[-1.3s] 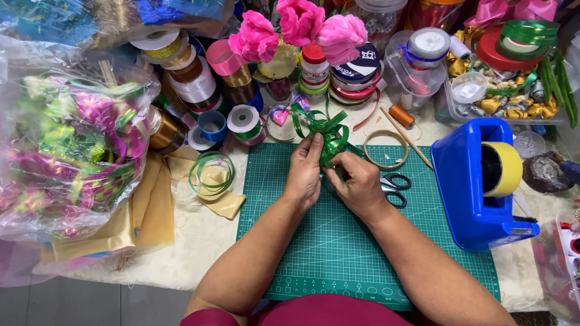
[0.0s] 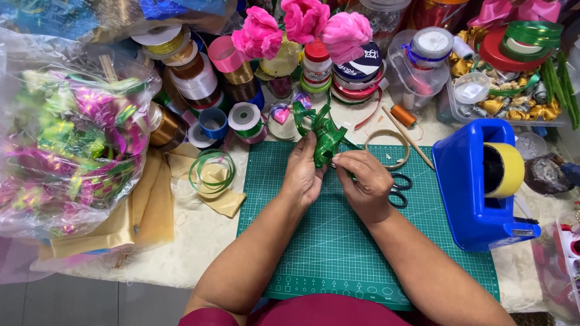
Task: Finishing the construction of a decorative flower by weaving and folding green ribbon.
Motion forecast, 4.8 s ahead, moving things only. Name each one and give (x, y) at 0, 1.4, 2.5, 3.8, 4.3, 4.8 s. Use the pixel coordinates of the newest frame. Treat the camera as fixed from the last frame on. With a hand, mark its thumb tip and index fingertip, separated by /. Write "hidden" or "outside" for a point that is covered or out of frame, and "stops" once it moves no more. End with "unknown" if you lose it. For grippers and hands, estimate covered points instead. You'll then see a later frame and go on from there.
woven green ribbon ornament: (327, 145) (328, 147) (317, 140) (339, 152) (337, 159) (333, 153)
left hand: (311, 130)/(317, 134) (320, 135)/(326, 130) (299, 125)/(304, 127) (339, 140)/(341, 136) (345, 157)/(347, 145) (341, 150)/(339, 138)
right hand: (334, 159)/(331, 159) (327, 167)/(334, 143) (316, 179)/(319, 165) (344, 154)/(340, 143) (337, 173)/(338, 167) (348, 166)/(348, 153)

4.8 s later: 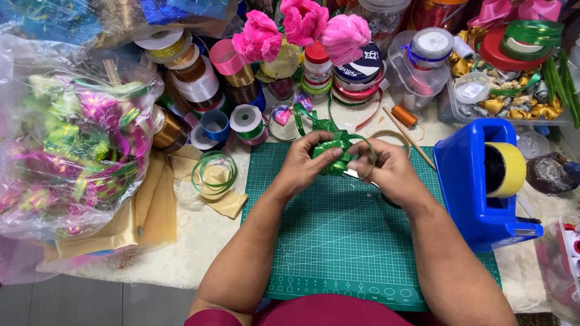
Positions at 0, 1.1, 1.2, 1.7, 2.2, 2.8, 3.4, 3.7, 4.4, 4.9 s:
woven green ribbon ornament: (333, 154) (325, 142) (326, 141) (330, 146) (331, 149) (339, 154) (345, 172) (343, 166) (369, 145) (367, 148)
left hand: (341, 151)/(339, 138) (316, 127)/(316, 119) (318, 129)/(317, 119) (335, 140)/(330, 124) (341, 144)/(337, 131) (347, 151)/(345, 148) (351, 158)/(356, 158) (347, 150)/(354, 149) (348, 166)/(344, 136) (344, 149)/(344, 146)
right hand: (348, 166)/(348, 154) (356, 155)/(359, 138) (355, 155)/(357, 140) (351, 153)/(357, 140) (347, 156)/(356, 143) (353, 149)/(359, 146) (407, 120)/(408, 122) (370, 141)/(374, 133) (400, 123)/(411, 115) (395, 126)/(406, 119)

